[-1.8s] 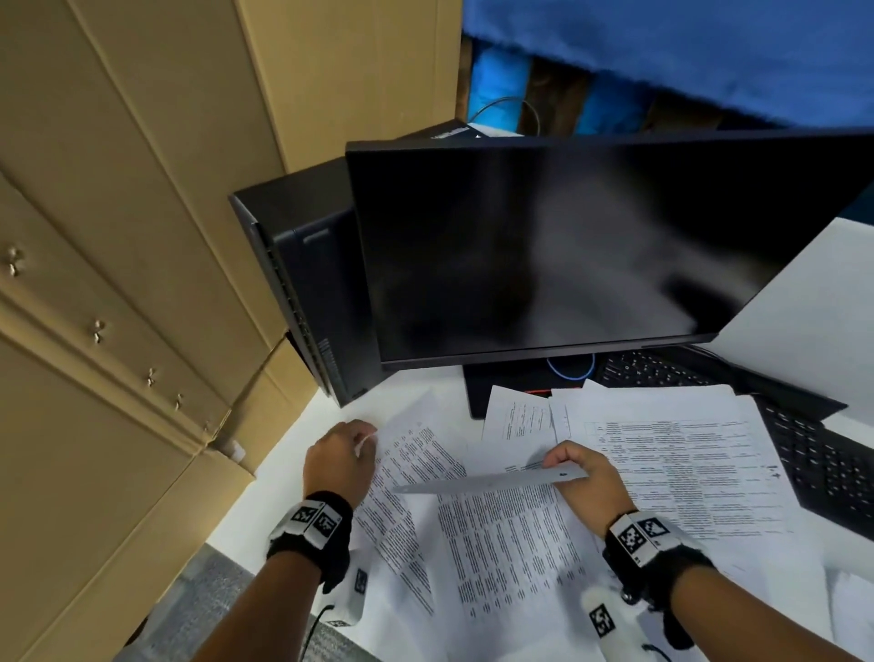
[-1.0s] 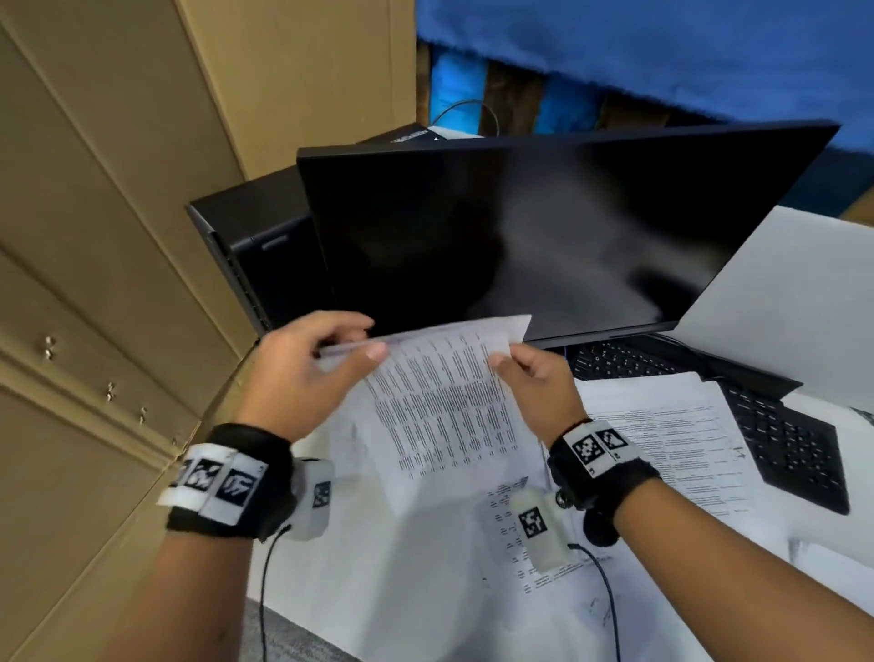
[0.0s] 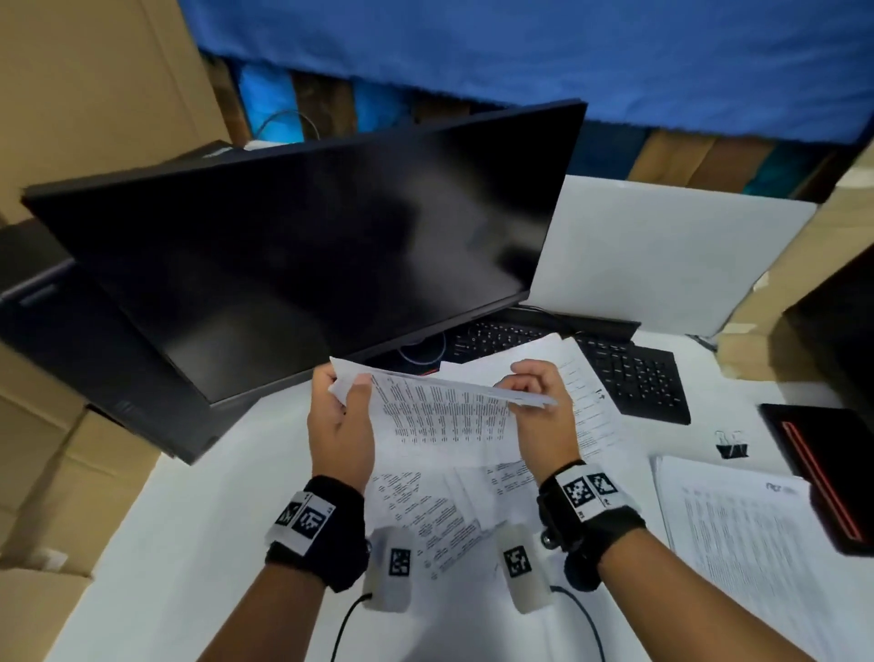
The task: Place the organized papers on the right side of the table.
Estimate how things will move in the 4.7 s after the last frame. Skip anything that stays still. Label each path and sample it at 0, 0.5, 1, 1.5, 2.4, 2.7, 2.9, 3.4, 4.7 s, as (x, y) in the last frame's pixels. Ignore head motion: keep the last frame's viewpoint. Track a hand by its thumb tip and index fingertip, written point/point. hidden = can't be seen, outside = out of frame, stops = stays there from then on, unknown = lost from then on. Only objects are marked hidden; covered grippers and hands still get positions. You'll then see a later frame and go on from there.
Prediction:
printed sheets headed I.T.: (440, 412) (531, 388) (545, 378) (538, 412) (531, 440) (560, 414) (580, 381) (556, 365) (807, 507)
left hand: (361, 373)/(365, 378) (412, 387)/(415, 378) (423, 375)/(419, 355) (414, 377)/(424, 362) (419, 392)/(437, 378) (458, 354)/(468, 342) (453, 330)/(457, 332) (433, 346)/(412, 317) (645, 469)/(646, 489)
right hand: (511, 397)/(512, 374) (561, 399)/(552, 389) (553, 401)/(536, 381) (615, 427)/(607, 416) (601, 376)/(589, 377) (572, 360)/(568, 356) (584, 331)/(583, 326) (576, 361)/(568, 338) (820, 481)/(820, 444)

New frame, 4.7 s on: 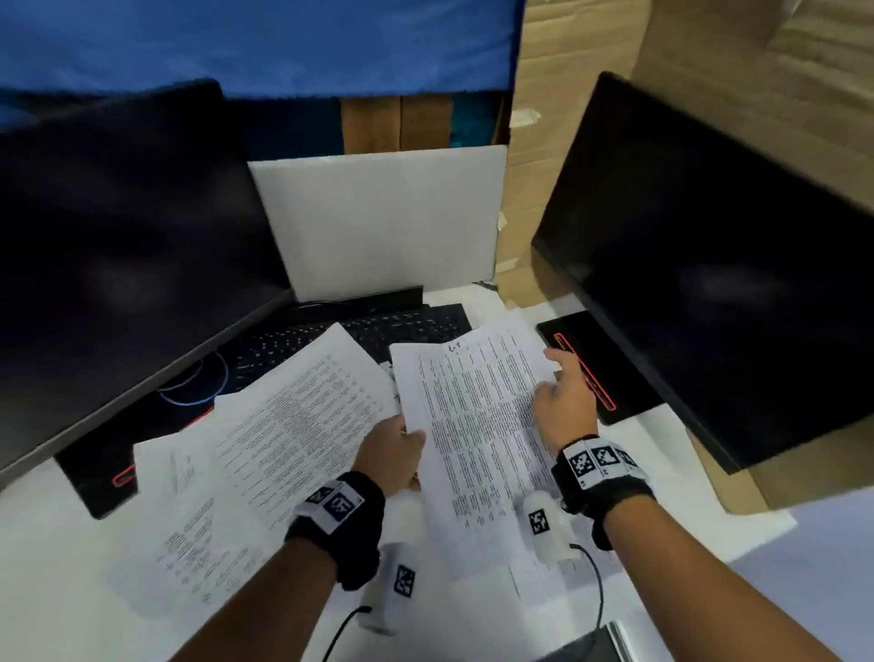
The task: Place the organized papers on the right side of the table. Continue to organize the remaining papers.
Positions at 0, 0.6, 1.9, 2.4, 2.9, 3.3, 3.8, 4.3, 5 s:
stack of printed papers: hidden (562, 470) (520, 447) stops
printed sheets headed I.T.: (481, 430) (560, 470) (520, 447) stops
printed task list sheets: (303, 430) (303, 430) (303, 429) (251, 459) (224, 498) (223, 481) (181, 381) (209, 428) (271, 382)
left hand: (419, 432)/(419, 451) (499, 475)/(494, 483) (252, 419)/(215, 375) (157, 410)/(177, 420) (150, 448)/(162, 468) (172, 428)/(190, 435) (105, 338)/(126, 339) (138, 443)/(135, 432) (214, 413)/(219, 409)
right hand: (551, 385)/(548, 353) (609, 442)/(602, 411) (375, 384)/(368, 387) (404, 385)/(394, 386) (410, 413)/(409, 430) (386, 365)/(383, 372) (286, 281)/(303, 246) (316, 394)/(304, 362) (376, 381)/(373, 357)

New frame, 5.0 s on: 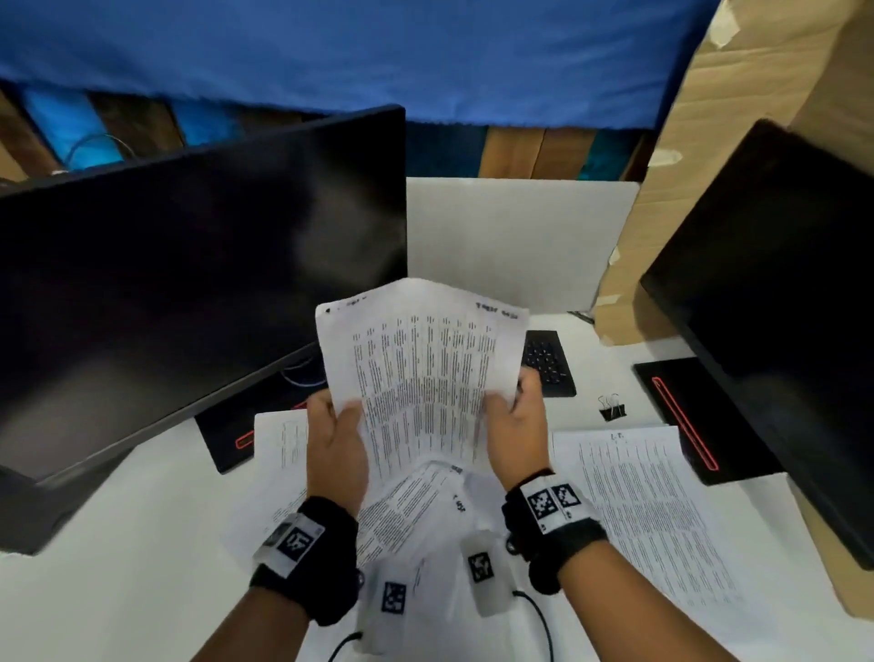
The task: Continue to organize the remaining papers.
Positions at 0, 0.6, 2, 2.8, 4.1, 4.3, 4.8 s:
stack of printed papers: (642, 519) (657, 521) (608, 495) stops
printed task list sheets: (423, 382) (681, 513) (608, 495) stops
printed task list sheets: (403, 516) (403, 516) (350, 532) (349, 536) (354, 482) (364, 431) (366, 358)
left hand: (352, 400)/(355, 397) (587, 513)/(579, 527) (321, 457)/(316, 432) (332, 461)/(323, 462) (307, 427)/(311, 417) (299, 382)/(309, 371) (300, 343)/(290, 311)
right hand: (495, 396)/(497, 373) (714, 499)/(714, 471) (432, 497)/(427, 503) (442, 448)/(436, 443) (454, 383)/(443, 385) (461, 345)/(450, 350) (464, 354)/(455, 323)

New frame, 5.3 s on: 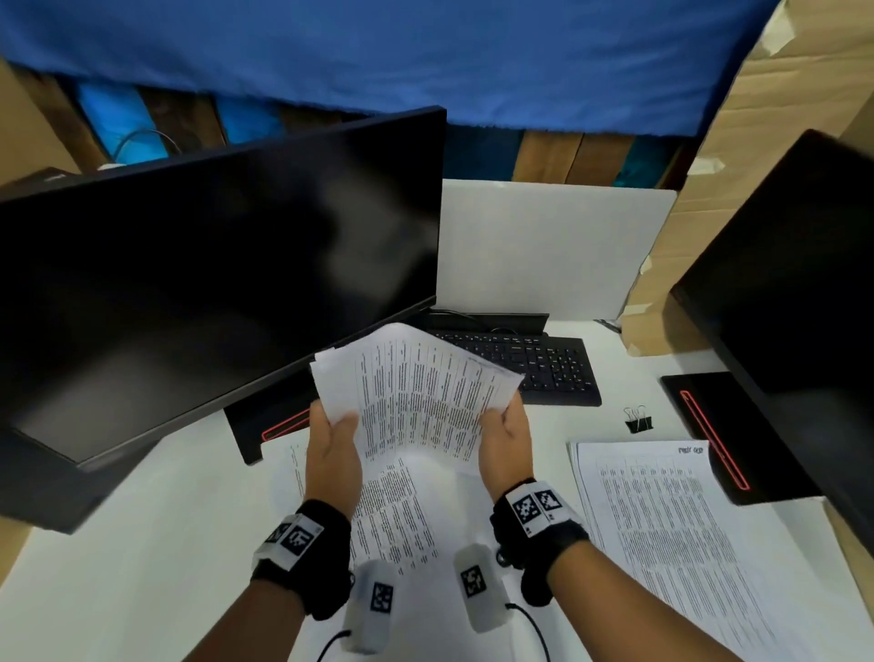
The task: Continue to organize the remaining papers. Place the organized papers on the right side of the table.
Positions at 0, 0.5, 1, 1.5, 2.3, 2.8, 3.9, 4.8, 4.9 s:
stack of printed papers: (662, 532) (662, 532) (667, 537) (637, 543) (637, 543) (660, 534) (643, 549) (495, 423) (491, 427)
printed task list sheets: (417, 399) (590, 464) (659, 537) (637, 543) hidden hidden hidden hidden hidden
single printed sheet: (389, 516) (389, 516) (380, 504) (383, 502) (628, 426) (795, 533) (775, 527) hidden hidden
left hand: (349, 413)/(342, 383) (507, 451)/(510, 445) (339, 451)/(305, 416) (327, 449)/(315, 425) (474, 381)/(480, 364) (628, 500)/(630, 512) (608, 462)/(615, 467) (440, 375)/(440, 348) (432, 381)/(435, 364)
right hand: (489, 413)/(482, 379) (677, 454)/(674, 419) (724, 519)/(728, 502) (680, 504)/(705, 471) (636, 411)/(627, 400) (761, 482)/(743, 470) (708, 490)/(735, 471) (587, 392)/(609, 359) (575, 392)/(604, 358)

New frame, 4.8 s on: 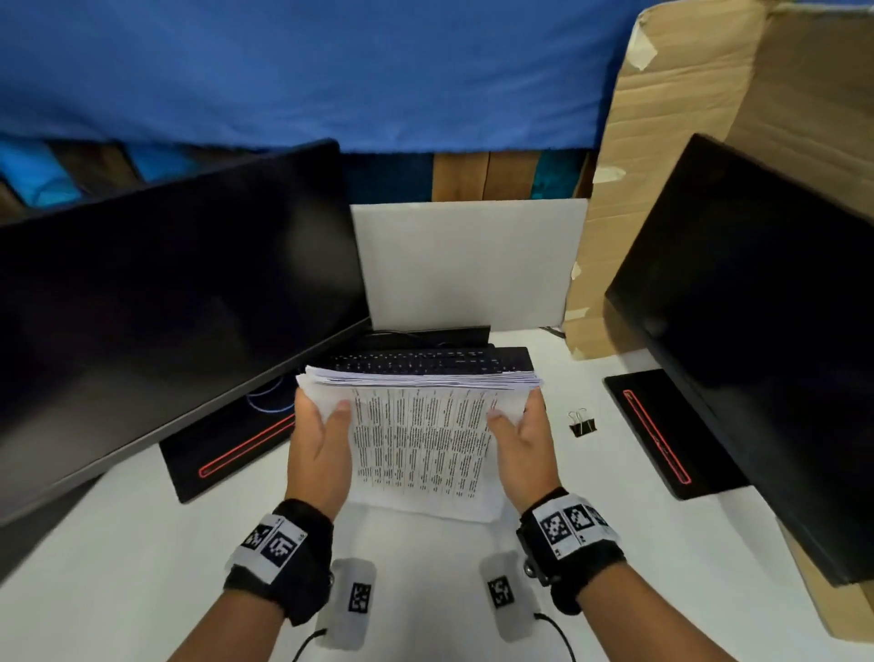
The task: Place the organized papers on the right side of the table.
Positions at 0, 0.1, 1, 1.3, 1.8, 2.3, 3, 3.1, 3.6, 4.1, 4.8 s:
stack of printed papers: (421, 440) (415, 444) (395, 450) (391, 454) (403, 437) (401, 430) (386, 431) (379, 448) (390, 448) (383, 457) (389, 465)
left hand: (342, 397)/(341, 370) (333, 404)/(333, 387) (303, 425)/(306, 421) (306, 422)/(308, 421) (317, 429)/(324, 420) (320, 418)/(333, 405) (294, 431)/(289, 434) (283, 430)/(286, 423) (291, 443)/(289, 421) (293, 445)/(292, 428) (292, 456)/(303, 437)
right hand: (489, 401)/(516, 366) (478, 402)/(509, 366) (469, 435)/(462, 418) (465, 420)/(454, 417) (472, 424)/(461, 400) (477, 417)/(489, 385) (458, 385)/(450, 385) (460, 409)/(452, 402) (477, 429)/(471, 416) (469, 399)/(472, 423) (483, 455)/(470, 441)

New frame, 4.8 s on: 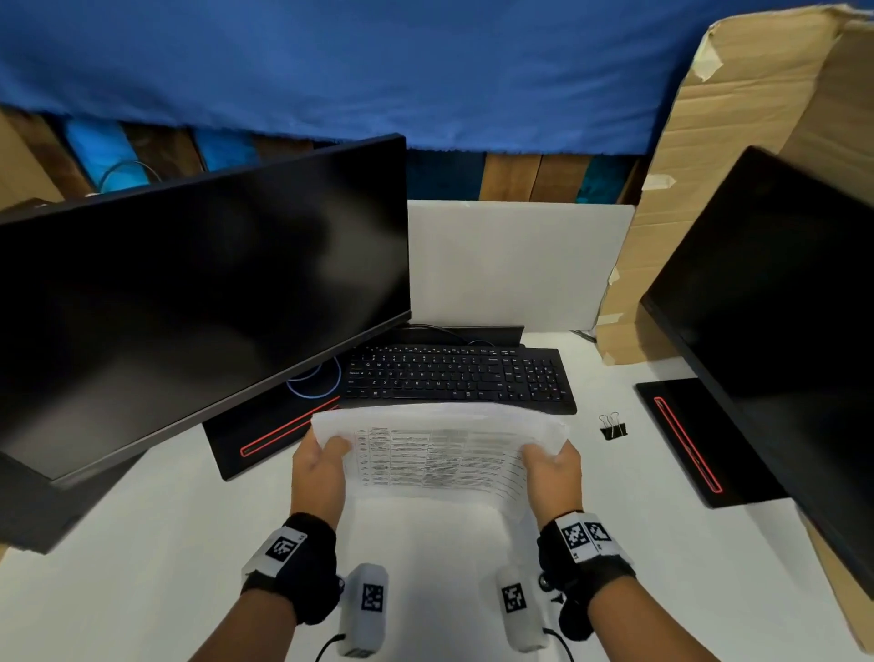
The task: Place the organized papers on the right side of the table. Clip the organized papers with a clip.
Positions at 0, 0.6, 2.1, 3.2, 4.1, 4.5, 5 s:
stack of printed papers: (437, 453) (443, 437) (471, 564) stops
black binder clip: (613, 430) (613, 430) (613, 430) (477, 437) (470, 449) (467, 521) (482, 462)
left hand: (345, 439)/(356, 421) (407, 387)/(396, 334) (424, 479)/(424, 477) (488, 460)/(483, 442) (457, 448)/(464, 463) (451, 464)/(447, 470) (434, 471)/(426, 489)
right hand: (528, 450)/(517, 435) (501, 380)/(486, 378) (555, 432)/(530, 406) (496, 437)/(482, 428) (471, 449)/(499, 462) (469, 523)/(481, 535) (482, 470)/(498, 453)

